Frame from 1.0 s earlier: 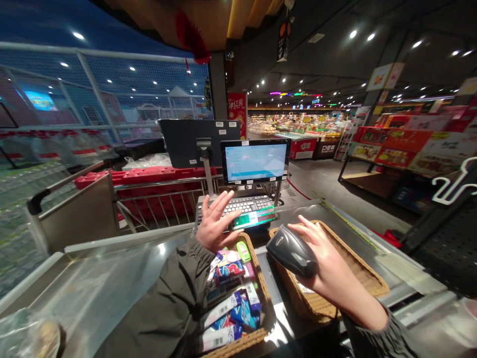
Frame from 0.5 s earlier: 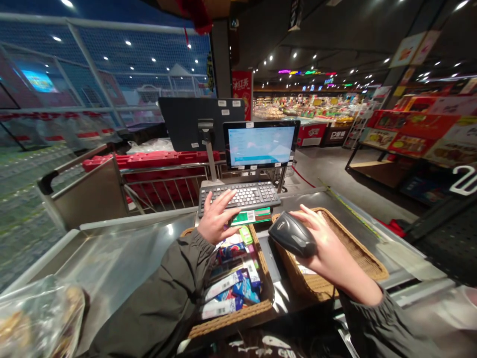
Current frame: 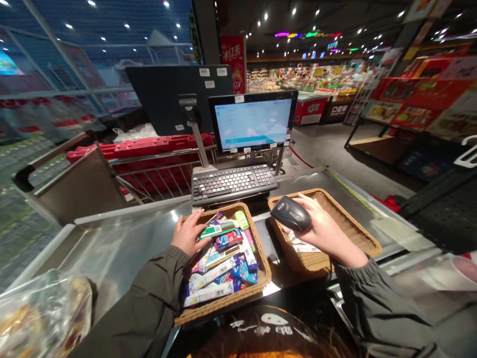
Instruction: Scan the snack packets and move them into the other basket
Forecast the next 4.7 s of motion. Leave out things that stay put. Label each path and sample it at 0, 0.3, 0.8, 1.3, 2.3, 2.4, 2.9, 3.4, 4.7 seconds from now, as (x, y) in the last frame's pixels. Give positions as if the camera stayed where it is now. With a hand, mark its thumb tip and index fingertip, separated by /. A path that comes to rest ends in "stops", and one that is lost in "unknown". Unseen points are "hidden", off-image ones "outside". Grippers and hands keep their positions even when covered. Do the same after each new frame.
black barcode scanner: (291, 214) (321, 207) (351, 212) (354, 210) (355, 210) (355, 211) (363, 212) (372, 213) (270, 209)
small whitish candy box: hidden hidden hidden hidden (297, 233) (297, 233) (305, 233) (313, 227) (230, 179)
left hand: (208, 237)/(208, 228) (225, 232)/(224, 222) (296, 224)/(288, 215) (297, 215)/(294, 217) (286, 230)/(287, 220) (287, 232)/(288, 221) (293, 235)/(300, 222) (302, 229)/(311, 216) (218, 193)/(215, 168)
right hand: (295, 229)/(286, 212) (322, 220)/(317, 201) (349, 225)/(349, 204) (354, 223)/(353, 201) (355, 224)/(352, 202) (356, 224)/(353, 203) (360, 226)/(361, 204) (367, 224)/(369, 205) (275, 225)/(262, 204)

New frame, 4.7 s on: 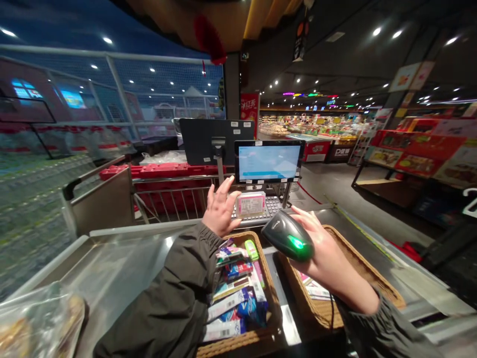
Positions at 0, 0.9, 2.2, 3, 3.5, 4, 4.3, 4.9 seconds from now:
black barcode scanner: (288, 236) (283, 243) (373, 257) (380, 251) (379, 246) (345, 249) (324, 251) (304, 255)
small whitish candy box: (251, 206) (227, 244) (205, 253) stops
pink snack packet: hidden hidden (313, 253) (323, 235) (330, 221) (290, 212) (273, 214) (251, 223)
left hand: (239, 218)/(240, 195) (222, 256)/(218, 240) (304, 254)/(303, 255) unknown
right hand: (292, 252)/(281, 230) (290, 260)/(278, 241) (374, 272)/(369, 248) (380, 264)/(375, 245) (377, 258)/(375, 237) (345, 263)/(338, 238) (328, 266)/(317, 241) (312, 272)/(298, 248)

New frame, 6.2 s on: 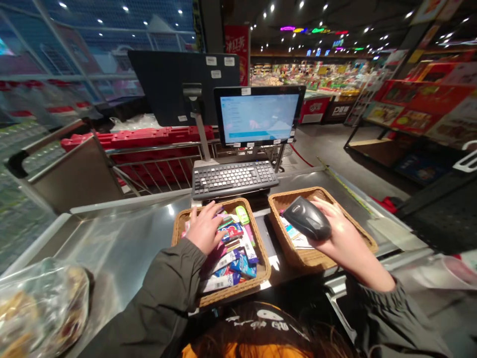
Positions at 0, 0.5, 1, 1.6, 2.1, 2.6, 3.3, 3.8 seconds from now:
black barcode scanner: (307, 219) (369, 225) (375, 217) (376, 214) (382, 213) (356, 219) (306, 230) (287, 234)
long blue snack packet: (339, 206) (339, 206) hidden hidden (355, 196) (339, 162) (267, 181) (222, 212)
left hand: (225, 229)/(223, 227) (291, 226)/(288, 218) (298, 233)/(299, 220) (300, 229)/(300, 223) (315, 210)/(309, 209) (290, 183)/(286, 178) (249, 193)/(245, 188) (225, 213)/(221, 210)
right hand: (311, 234)/(304, 214) (366, 239)/(366, 216) (372, 227)/(372, 211) (371, 225)/(372, 206) (375, 224)/(382, 202) (354, 231)/(353, 206) (307, 244)/(299, 219) (294, 250)/(283, 224)

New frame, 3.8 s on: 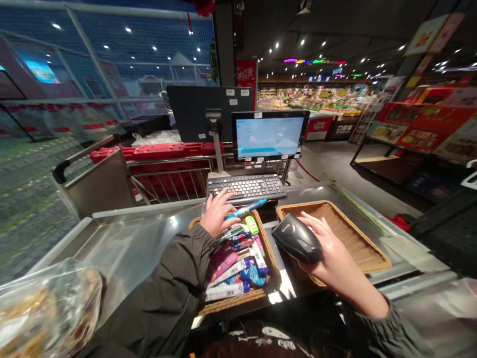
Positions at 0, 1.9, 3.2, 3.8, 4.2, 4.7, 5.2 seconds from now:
black barcode scanner: (297, 239) (388, 231) (383, 222) (342, 223) (321, 229) (304, 232) (289, 235)
long blue snack packet: (247, 209) hidden hidden hidden (238, 268) stops
brown and yellow snack packet: (299, 249) (299, 249) (317, 203) (290, 182) (276, 182) (257, 190) (220, 223)
left hand: (238, 219)/(235, 216) (315, 249)/(315, 239) (319, 199)/(324, 193) (287, 182)/(287, 174) (267, 185)/(268, 176) (244, 200)/(243, 188) (212, 233)/(209, 224)
right hand: (305, 254)/(293, 228) (384, 241)/(385, 221) (377, 233)/(380, 209) (339, 234)/(338, 210) (320, 241)/(314, 214) (307, 246)/(300, 219) (292, 247)/(284, 225)

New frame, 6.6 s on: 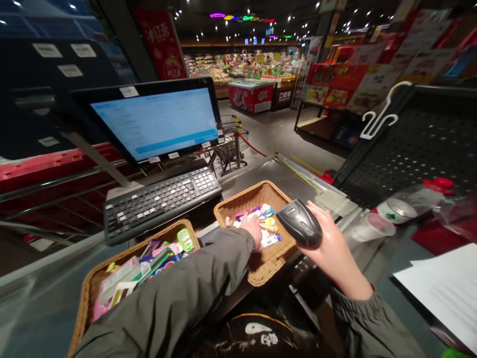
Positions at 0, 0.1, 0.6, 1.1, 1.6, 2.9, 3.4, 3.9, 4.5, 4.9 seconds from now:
black barcode scanner: (300, 223) (303, 219) (308, 207) (307, 207) (273, 223) (202, 263) (193, 264) (203, 263) (279, 228) (305, 219)
white and purple stick packet: hidden hidden (265, 223) (273, 220) (235, 190) (139, 218) (140, 246) (141, 249) stops
left hand: (261, 251)/(260, 236) (265, 246)/(264, 237) (266, 237)/(266, 234) (261, 220)/(260, 213) (211, 197)/(211, 191) (100, 247)/(100, 236) (118, 262)/(115, 264) (140, 262)/(139, 254) (243, 253)/(243, 235) (266, 246)/(272, 238)
right hand: (297, 237)/(298, 211) (300, 231)/(302, 206) (305, 219)/(307, 196) (303, 219)/(306, 196) (273, 235)/(270, 211) (211, 281)/(194, 252) (204, 281)/(186, 255) (212, 279)/(198, 252) (279, 243)/(276, 217) (302, 232)/(303, 208)

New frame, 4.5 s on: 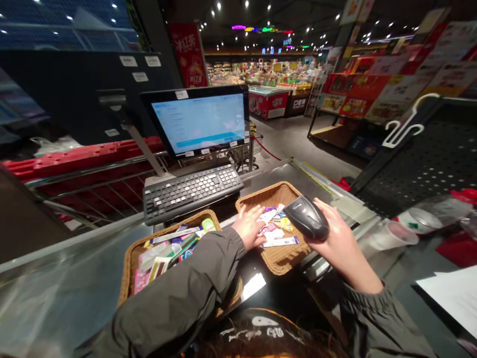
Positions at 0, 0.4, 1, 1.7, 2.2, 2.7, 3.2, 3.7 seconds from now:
black barcode scanner: (306, 218) (329, 213) (331, 205) (335, 207) (301, 216) (241, 241) (231, 248) (231, 247)
white and purple stick packet: (281, 242) (281, 242) (281, 242) (291, 214) (253, 178) (207, 185) (197, 190) (199, 195)
left hand: (266, 242)/(265, 227) (283, 243)/(288, 235) (285, 232)/(288, 227) (282, 220)/(281, 212) (230, 187)/(233, 183) (173, 207)/(177, 196) (157, 215)/(165, 203) (161, 218)/(169, 207)
right hand: (306, 231)/(304, 208) (326, 225)/(327, 204) (330, 217)/(329, 198) (333, 218)/(334, 197) (295, 230)/(295, 204) (246, 256)/(235, 229) (237, 265)/(222, 239) (238, 262)/(225, 235)

